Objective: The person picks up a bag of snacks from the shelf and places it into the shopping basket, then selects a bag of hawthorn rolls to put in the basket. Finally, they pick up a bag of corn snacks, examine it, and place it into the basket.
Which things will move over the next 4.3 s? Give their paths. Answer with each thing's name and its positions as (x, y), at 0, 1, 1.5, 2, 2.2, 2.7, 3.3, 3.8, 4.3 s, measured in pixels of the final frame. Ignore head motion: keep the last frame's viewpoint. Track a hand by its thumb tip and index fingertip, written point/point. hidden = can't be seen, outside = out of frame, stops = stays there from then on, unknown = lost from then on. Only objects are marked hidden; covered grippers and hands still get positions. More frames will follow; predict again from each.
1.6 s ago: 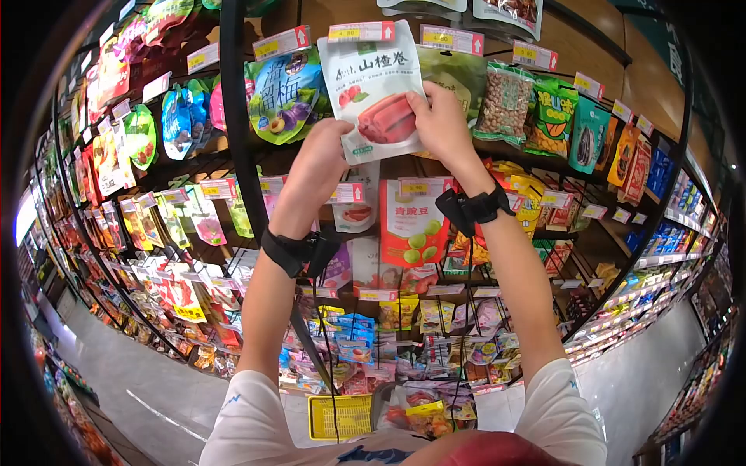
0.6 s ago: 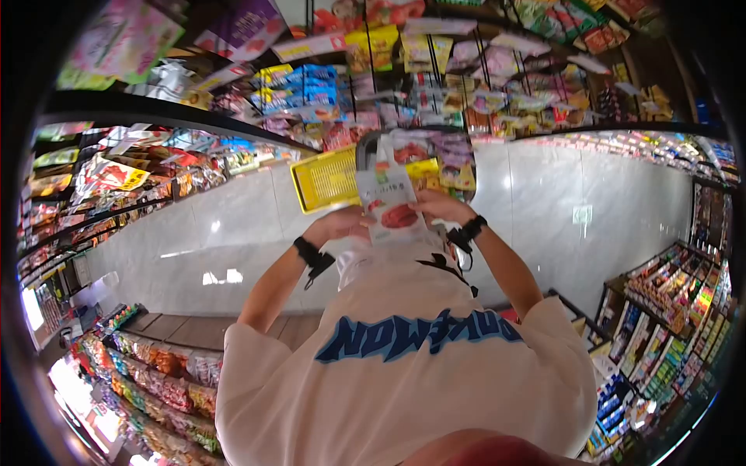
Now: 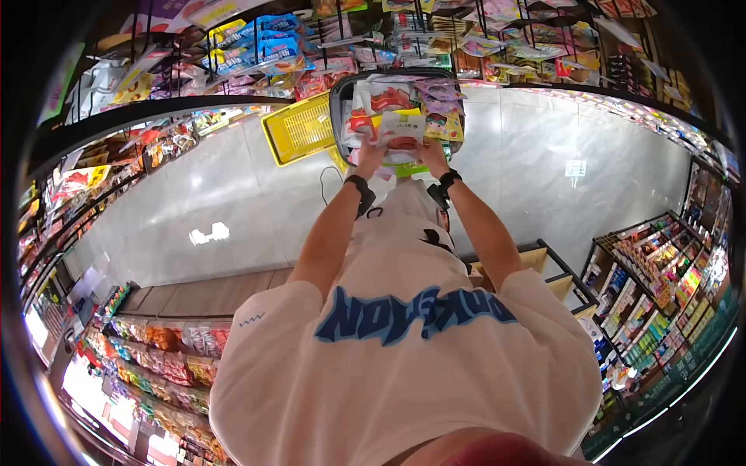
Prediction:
white hawthorn roll bag: (402, 135) (413, 126) (385, 109) stops
left hand: (385, 147)/(373, 134) (417, 159)/(409, 150) (362, 168)/(364, 163) (293, 135)/(296, 131) (298, 135)/(302, 130) (294, 145)/(299, 141) (105, 132)/(113, 84) unknown
right hand: (414, 145)/(411, 143) (441, 140)/(446, 133) (449, 145)/(460, 139) (453, 125)/(457, 122) (436, 129)/(438, 126) (432, 133)/(434, 134) (495, 34)/(475, 15) unknown

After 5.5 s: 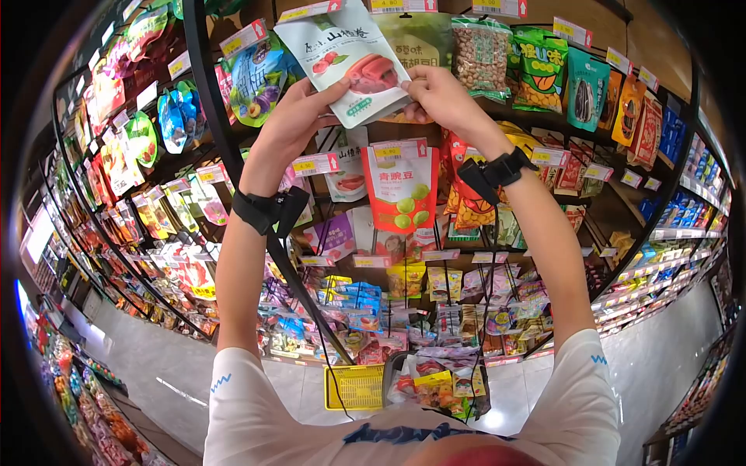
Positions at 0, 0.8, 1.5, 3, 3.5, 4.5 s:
white hawthorn roll bag: (347, 63) (425, 351) (432, 390) (435, 381) stops
left hand: (347, 80)/(351, 80) (419, 366)/(421, 355) (426, 397)/(431, 394) (415, 391)/(416, 397) (377, 361)/(380, 365) (362, 269)/(367, 262)
right hand: (405, 86)/(400, 92) (437, 370)/(431, 368) (440, 395)/(442, 401) (464, 386)/(466, 382) (457, 337)/(454, 330) (385, 269)/(379, 265)

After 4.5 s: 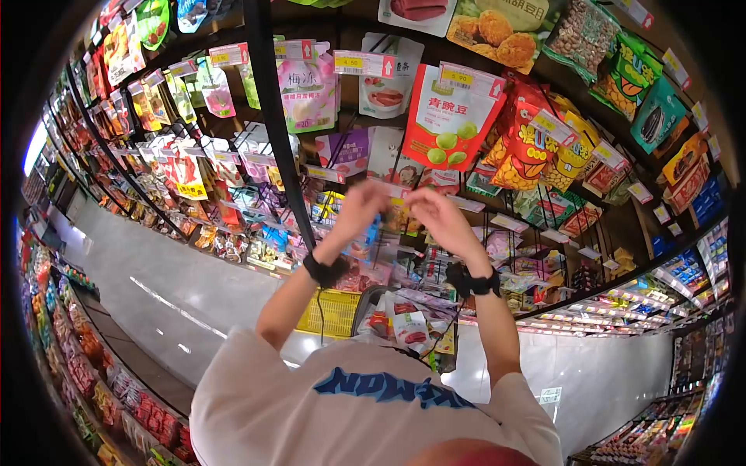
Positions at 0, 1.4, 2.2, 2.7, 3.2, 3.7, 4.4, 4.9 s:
white hawthorn strip bag: (387, 77) (388, 88) (368, 117) (380, 191) (397, 303) (401, 338) (411, 359) (422, 342)
left hand: (382, 196)/(389, 190) (373, 102)/(368, 98) (355, 143)/(357, 136) (364, 210)/(366, 202) (398, 302)/(390, 305) (404, 331)/(395, 337) (410, 354)/(403, 351) (433, 324)/(430, 332)
right hand: (415, 206)/(409, 199) (422, 196)/(408, 187) (420, 196)/(412, 185) (427, 231)/(401, 227) (416, 315)/(408, 301) (418, 330)/(411, 334) (429, 346)/(428, 353) (437, 339)/(435, 344)

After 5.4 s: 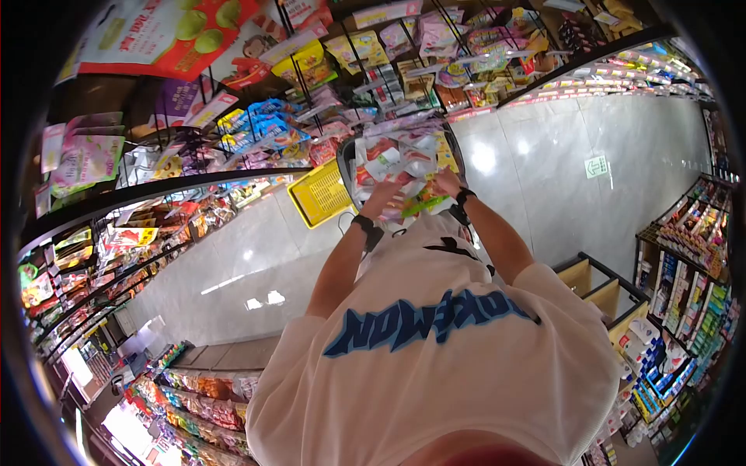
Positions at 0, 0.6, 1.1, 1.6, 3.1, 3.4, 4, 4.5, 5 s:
left hand: (401, 184)/(402, 189) (329, 194)/(333, 198) (335, 190)/(338, 193) (336, 187)/(337, 195) (331, 187)/(337, 191) (334, 183)/(338, 184) (382, 170)/(386, 169) (321, 144)/(324, 138) unknown
right hand: (435, 176)/(435, 180) (447, 195)/(447, 200) (442, 202)/(441, 207) (445, 205)/(443, 209) (440, 202)/(442, 206) (428, 198)/(437, 209) (471, 176)/(477, 186) (455, 102)/(465, 114) outside

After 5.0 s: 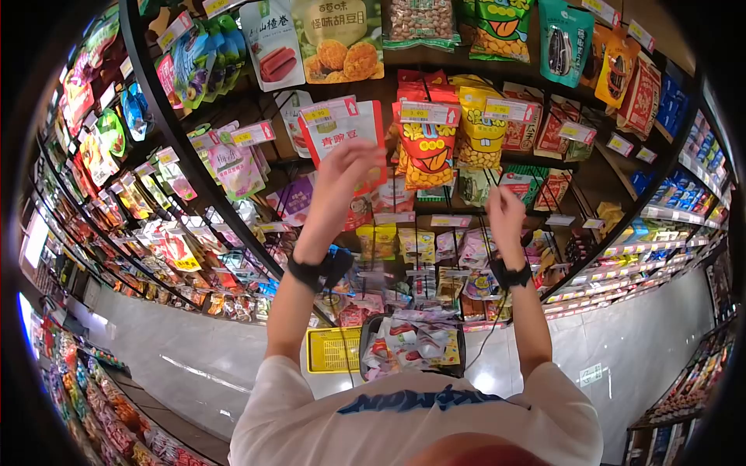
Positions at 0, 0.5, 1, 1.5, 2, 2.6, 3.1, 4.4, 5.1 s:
red corn snack bag: (428, 147) (427, 148) (428, 146) (428, 148) (428, 150) (433, 147) (433, 155) (437, 230) (427, 362)
left hand: (371, 157)/(373, 147) (414, 158)/(396, 148) (419, 167)/(406, 155) (417, 173)/(407, 157) (419, 177)/(410, 159) (417, 176)/(411, 159) (419, 182)/(413, 165) (422, 261)/(415, 242) (422, 365)/(415, 373)
right hand: (493, 189)/(494, 203) (468, 173)/(473, 163) (465, 185)/(466, 174) (452, 190)/(454, 173) (452, 193)/(456, 177) (454, 197)/(456, 181) (460, 202)/(463, 186) (456, 276)/(461, 268) (440, 365)/(443, 367)

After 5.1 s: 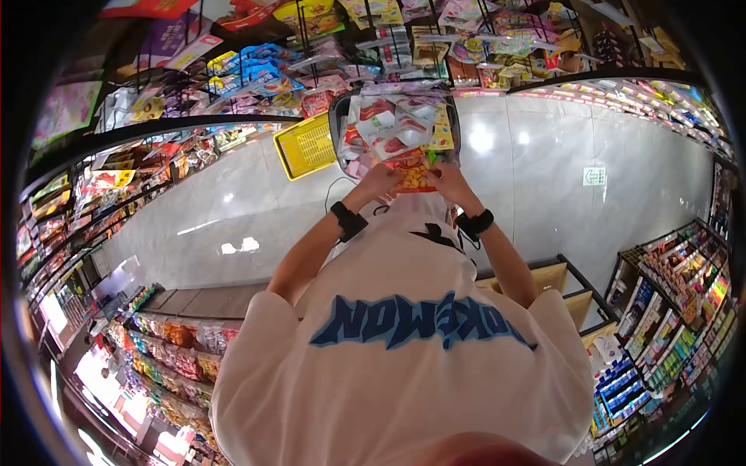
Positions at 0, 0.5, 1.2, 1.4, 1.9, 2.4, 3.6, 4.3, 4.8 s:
red corn snack bag: (409, 172) (400, 149) (386, 129) (383, 127) (383, 142) stops
left hand: (403, 176)/(396, 185) (389, 152)/(385, 157) (384, 135)/(377, 126) (369, 136)/(367, 138) (351, 107)/(355, 108) outside unknown
right hand: (427, 174)/(432, 174) (417, 142)/(418, 142) (402, 132)/(398, 124) (412, 133)/(409, 124) (441, 104)/(436, 102) (453, 15)/(438, 14) unknown

